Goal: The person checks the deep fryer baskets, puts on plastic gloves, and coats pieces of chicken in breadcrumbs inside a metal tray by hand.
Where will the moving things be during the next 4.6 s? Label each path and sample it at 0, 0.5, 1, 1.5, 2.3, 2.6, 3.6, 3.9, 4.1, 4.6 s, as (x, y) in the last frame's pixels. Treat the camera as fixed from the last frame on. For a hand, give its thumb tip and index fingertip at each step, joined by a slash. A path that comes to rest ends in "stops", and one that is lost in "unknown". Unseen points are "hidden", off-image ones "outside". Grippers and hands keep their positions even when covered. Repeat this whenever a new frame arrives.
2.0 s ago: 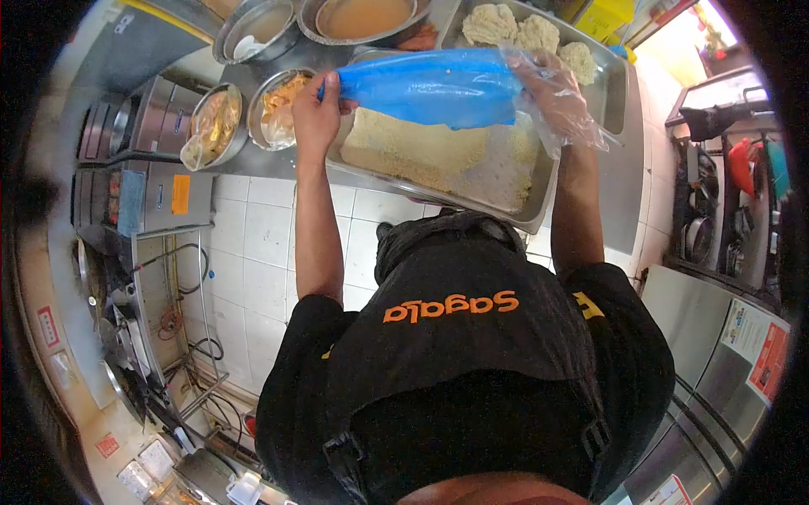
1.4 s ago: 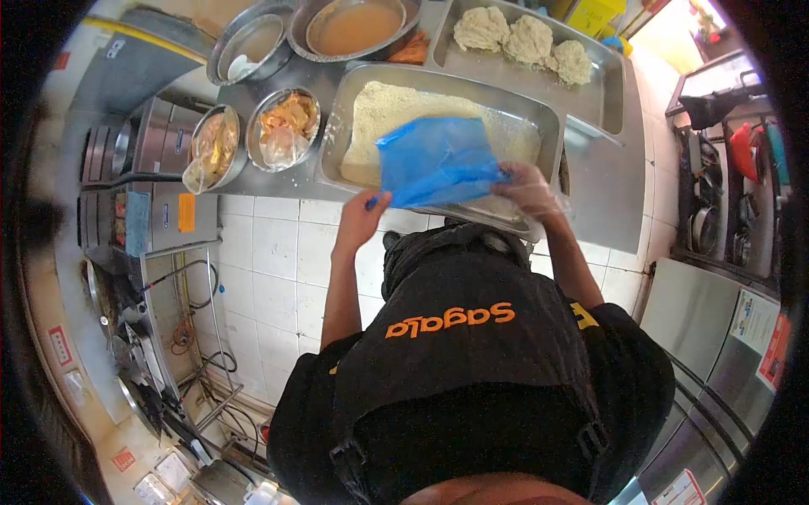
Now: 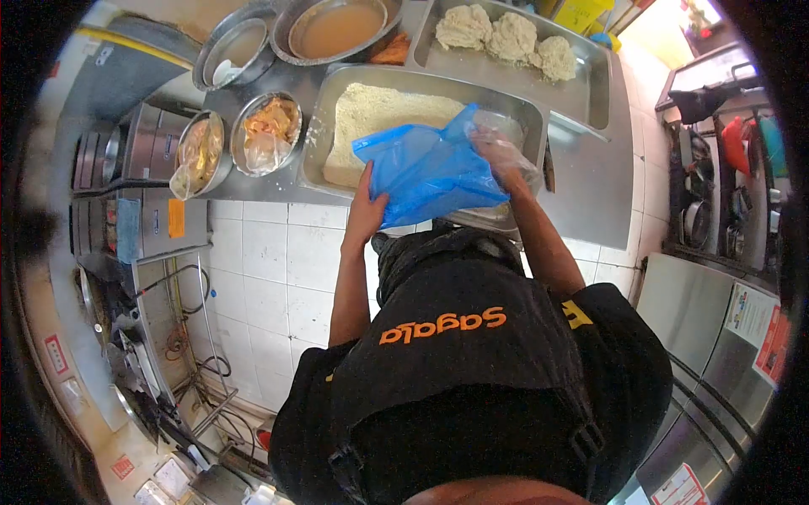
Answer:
blue plastic bag: (430, 170) (429, 166) (425, 178) (440, 148) (444, 155) (444, 144) (267, 154) (171, 176) (177, 181) (198, 183)
left hand: (384, 195)/(370, 162) (389, 195)/(372, 164) (380, 195)/(371, 173) (443, 203)/(456, 186) (429, 181)/(427, 176) (426, 177)/(430, 175) (267, 178)/(249, 163) (196, 223)/(190, 220) (188, 236)/(183, 233) (183, 218)/(182, 213)
right hand: (471, 142)/(468, 136) (464, 124)/(464, 115) (460, 142)/(465, 135) (448, 156)/(443, 158) (450, 129)/(445, 133) (455, 144)/(458, 133) (275, 159)/(278, 142) (183, 167)/(169, 163) (191, 177)/(178, 178) (208, 183)/(213, 177)

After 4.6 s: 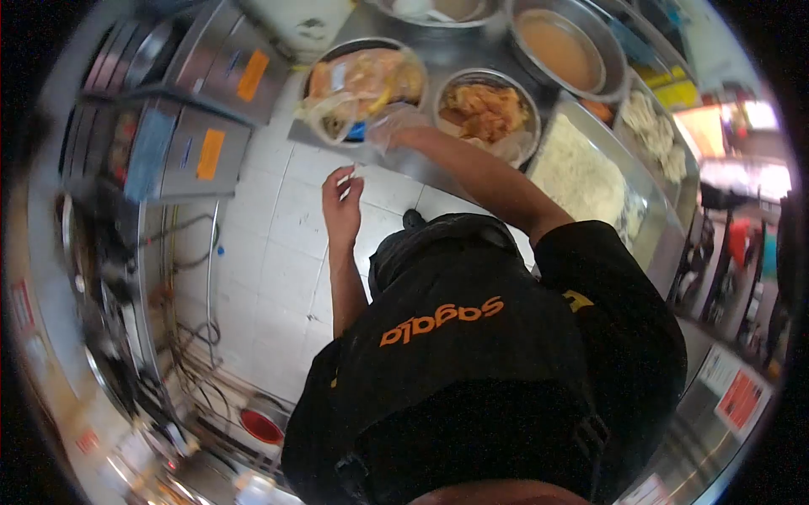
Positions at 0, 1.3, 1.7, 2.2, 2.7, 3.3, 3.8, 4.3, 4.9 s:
blue plastic bag: (358, 130) (387, 120) stops
left hand: (359, 180)/(351, 170) (601, 221)/(601, 207) (618, 249)/(617, 245) (622, 239)/(620, 231) (564, 182)/(558, 172) (502, 145)/(496, 143) (525, 122)/(505, 119) (523, 121)/(523, 118) (510, 124)/(518, 120)
right hand: (379, 138)/(381, 132) (637, 206)/(603, 176) (643, 219)/(623, 199) (625, 183)/(629, 187) (554, 173)/(562, 152) (608, 179)/(607, 177) (608, 177)/(606, 175) (589, 165)/(581, 151) (557, 163)/(555, 157)

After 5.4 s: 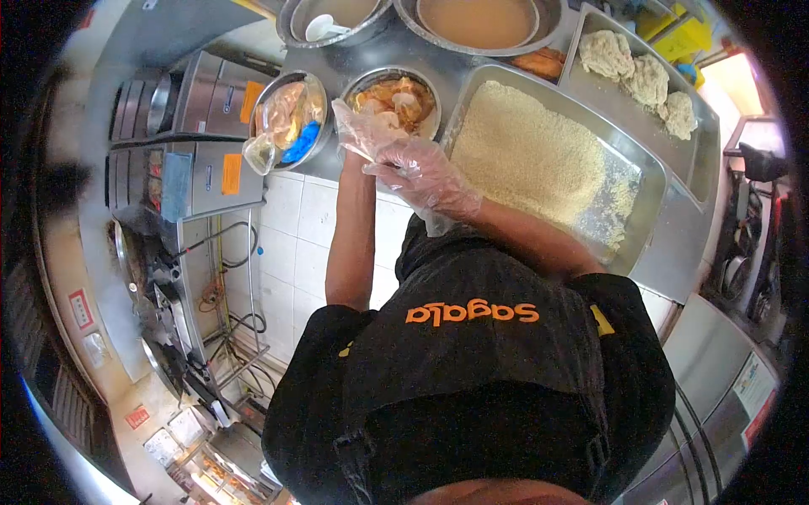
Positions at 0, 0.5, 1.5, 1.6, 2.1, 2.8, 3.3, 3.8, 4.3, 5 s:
raw chicken piece: hidden hidden hidden hidden hidden hidden hidden hidden (367, 88) (510, 139)
left hand: (344, 102)/(389, 97) (412, 107)/(402, 98) (380, 114)/(370, 101) (379, 113)/(370, 101) (369, 110)/(371, 103) (375, 105)/(368, 94) (391, 136)/(386, 125) (376, 108)/(360, 104) (393, 97)/(388, 83) (442, 113)/(437, 103)
right hand: (376, 171)/(383, 165) (486, 146)/(493, 126) (536, 167)/(548, 154) (530, 167)/(539, 158) (528, 171)/(535, 161) (523, 170)/(531, 161) (523, 171)/(530, 162) (523, 172)/(530, 163) (541, 171)/(548, 165) (557, 149)/(566, 142)

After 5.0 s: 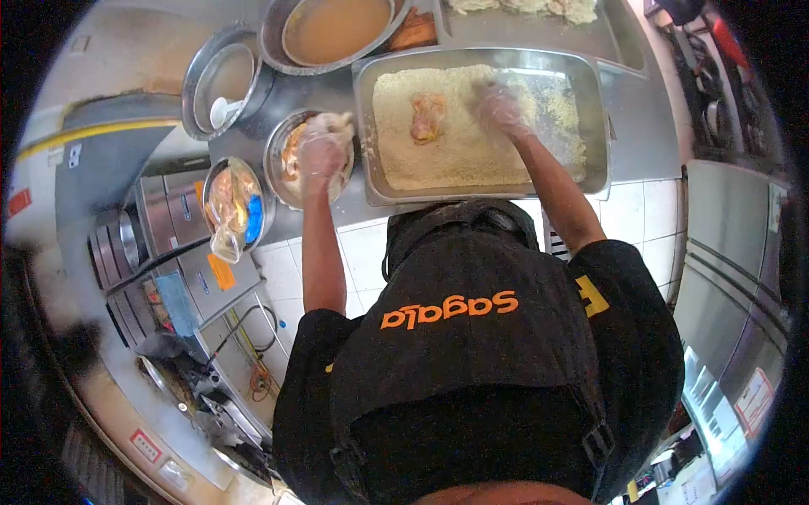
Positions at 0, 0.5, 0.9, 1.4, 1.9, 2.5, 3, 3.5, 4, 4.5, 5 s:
raw chicken piece: (427, 117) (427, 117) (421, 115) (413, 112) (423, 135) (429, 100) (426, 96) (436, 100) (434, 106) stops
left hand: (344, 133)/(337, 126) (329, 182)/(326, 175) (329, 176)/(326, 173) (305, 170)/(300, 150) (279, 160)/(285, 150) (302, 169)/(304, 163) (297, 178)/(299, 170) (294, 175)/(295, 164) (294, 165)/(297, 158) (302, 167)/(308, 162) (288, 162)/(298, 155)
right hand: (474, 101)/(479, 90) (474, 148)/(479, 141) (426, 96)/(443, 86) (395, 113)/(406, 98) (405, 128)/(418, 111) (448, 131)/(456, 116) (401, 155)/(399, 149) (419, 101)/(433, 91) (423, 106)/(429, 99) (450, 121)/(454, 103) (394, 154)/(388, 149)

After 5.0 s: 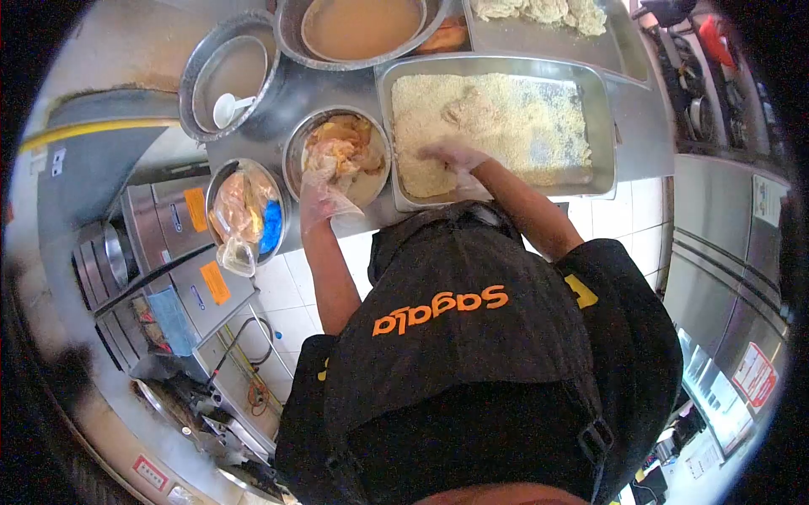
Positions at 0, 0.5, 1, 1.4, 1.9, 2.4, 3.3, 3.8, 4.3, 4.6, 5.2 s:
raw chicken piece: (465, 112) (471, 113) (473, 112) (511, 115) (562, 104) (576, 103) (563, 100) stops
raw chicken piece: (332, 157) (327, 161) (327, 169) (326, 170) (315, 184) (317, 177) (303, 168) (457, 121) (454, 134) (454, 134) (438, 122)
left hand: (321, 163)/(328, 156) (326, 171)/(326, 159) (316, 169)/(317, 162) (324, 177)/(319, 165) (296, 182)/(314, 172) (313, 185)/(320, 180) (305, 186)/(293, 178) (454, 132)/(445, 126) (354, 179)/(339, 178) (353, 180)/(350, 182) (350, 169)/(346, 170)
right hand: (428, 157)/(419, 152) (465, 110)/(469, 102) (471, 117)/(480, 105) (511, 113)/(514, 104) (561, 102)/(564, 99) (580, 101)/(581, 106) (433, 152)/(424, 138) (511, 121)/(515, 118) (459, 78)/(452, 80) (406, 99)/(405, 99) (424, 121)/(430, 107)

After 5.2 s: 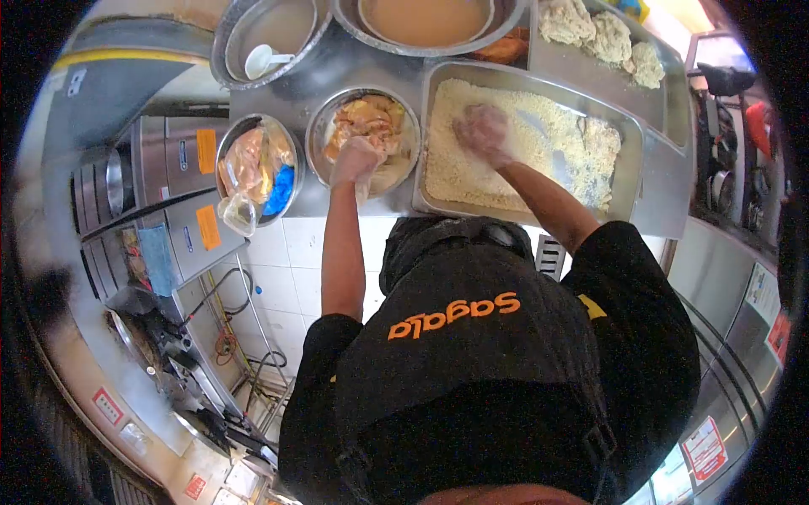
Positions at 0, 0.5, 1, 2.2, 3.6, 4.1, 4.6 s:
raw chicken piece: (475, 131) (478, 126) (498, 146) (512, 121) (533, 146) (516, 140) (519, 133)
left hand: (373, 152)/(370, 151) (345, 157)/(346, 160) (347, 156)/(349, 147) (340, 162)/(336, 148) (335, 153)/(339, 143) (335, 144)/(341, 139) (343, 155)/(346, 147)
right hand: (461, 125)/(470, 112) (459, 122)/(476, 104) (493, 161)/(495, 138) (489, 113)/(502, 112) (517, 155)/(523, 137) (451, 174)/(446, 163) (511, 121)/(520, 123)

